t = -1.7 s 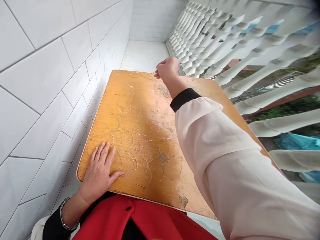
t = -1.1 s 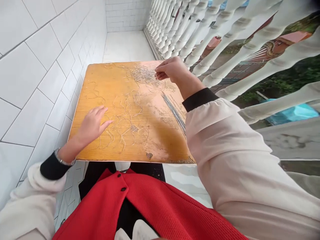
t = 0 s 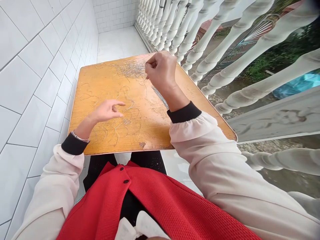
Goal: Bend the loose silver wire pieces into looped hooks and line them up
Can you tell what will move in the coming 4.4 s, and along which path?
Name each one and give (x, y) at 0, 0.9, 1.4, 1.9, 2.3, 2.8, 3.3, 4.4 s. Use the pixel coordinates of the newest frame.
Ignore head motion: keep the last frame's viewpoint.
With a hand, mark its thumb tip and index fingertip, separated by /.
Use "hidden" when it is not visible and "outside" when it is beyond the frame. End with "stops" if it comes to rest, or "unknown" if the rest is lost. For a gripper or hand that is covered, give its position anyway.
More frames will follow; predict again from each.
thin straightened silver wire: (143, 84) (133, 95) (133, 94) (147, 89) (157, 79) hidden hidden hidden
left hand: (125, 114)/(125, 106) (130, 116)/(132, 116) (125, 112)/(127, 112) (120, 111)/(123, 111) (122, 113)/(124, 113) (125, 118)/(127, 119) (127, 120)/(128, 121) (111, 121)/(111, 113)
right hand: (138, 68)/(141, 65) (134, 76)/(137, 81) (134, 73)/(139, 79) (148, 78)/(150, 80) (159, 72)/(159, 72) unknown

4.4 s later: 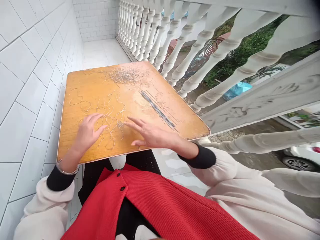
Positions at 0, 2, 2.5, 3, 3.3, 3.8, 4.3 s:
curved silver wire piece: hidden hidden hidden (107, 124) (106, 124) (105, 124) (103, 114)
bunch of loose curly silver wires: (100, 113) (101, 91) (107, 89) stops
right hand: (131, 142)/(123, 122) (95, 115)/(89, 109) (112, 104)/(111, 104) (109, 124)/(109, 127) (108, 123)/(107, 125) (108, 123)/(106, 126) (101, 116)/(99, 111)

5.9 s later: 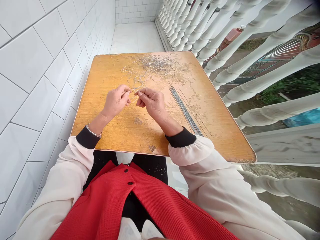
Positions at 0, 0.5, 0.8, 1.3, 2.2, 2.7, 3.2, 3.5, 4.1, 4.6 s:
curved silver wire piece: (134, 92) (130, 89) (134, 82) (140, 81) (139, 88) (138, 88) (139, 89) (140, 95) stops
left hand: (129, 92)/(130, 94) (123, 86)/(123, 90) (120, 83)/(119, 88) (128, 87)/(127, 95) (134, 100)/(133, 100) (133, 102)/(134, 102) (133, 100)/(134, 101) (135, 96)/(134, 97) stops
right hand: (135, 90)/(134, 96) (136, 96)/(136, 91) (151, 79)/(147, 83) (154, 76)/(150, 82) (147, 86)/(145, 94) (145, 89)/(143, 91) (140, 87)/(144, 92) (139, 86)/(143, 90) (139, 88)/(141, 90) (138, 91)/(141, 92)

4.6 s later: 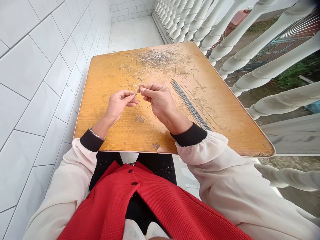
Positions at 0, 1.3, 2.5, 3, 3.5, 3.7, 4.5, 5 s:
left hand: (135, 95)/(134, 95) (132, 96)/(133, 96) (131, 92)/(131, 96) (129, 91)/(130, 94) (130, 94)/(131, 98) (131, 94)/(131, 98) (136, 92)/(132, 98) (126, 89)/(127, 88)
right hand: (137, 89)/(140, 90) (136, 87)/(139, 93) (135, 90)/(139, 93) (133, 94)/(137, 96) (134, 93)/(136, 97) (134, 93)/(137, 97) (131, 98)/(130, 104) (133, 91)/(131, 99)

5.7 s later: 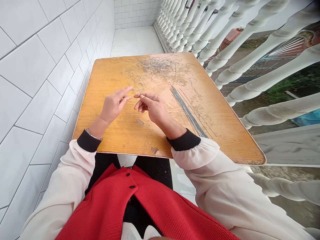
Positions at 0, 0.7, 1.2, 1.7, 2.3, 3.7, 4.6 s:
curved silver wire piece: (137, 95) (136, 97) (136, 94) (132, 94) (129, 95) (123, 100) (130, 98)
left hand: (130, 98)/(132, 92) (133, 97)/(126, 105) (130, 92)/(126, 93) (121, 82)/(122, 90) (119, 79)/(122, 89) (112, 63)/(119, 79) (133, 77)/(133, 90)
right hand: (136, 93)/(135, 99) (134, 95)/(132, 99) (136, 94)/(131, 98) (132, 96)/(130, 103) (129, 101)/(127, 103) (125, 110)/(123, 110) (127, 102)/(127, 104)

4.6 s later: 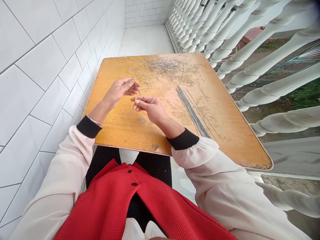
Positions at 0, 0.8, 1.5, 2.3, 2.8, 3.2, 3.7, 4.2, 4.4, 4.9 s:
left hand: (139, 75)/(138, 88) (134, 95)/(135, 95) (128, 89)/(128, 92) (131, 90)/(132, 95) (134, 104)/(136, 85) (133, 99)/(130, 102) (136, 99)/(136, 101) (133, 96)/(129, 100) (130, 93)/(128, 93) (135, 96)/(128, 99)
right hand: (132, 99)/(131, 102) (134, 97)/(135, 101) (132, 99)/(133, 102) (131, 98)/(138, 104) (131, 98)/(137, 105) (133, 96)/(137, 105) (136, 93)/(136, 102) (132, 100)/(135, 100) (134, 97)/(138, 97) (135, 98)/(136, 96)

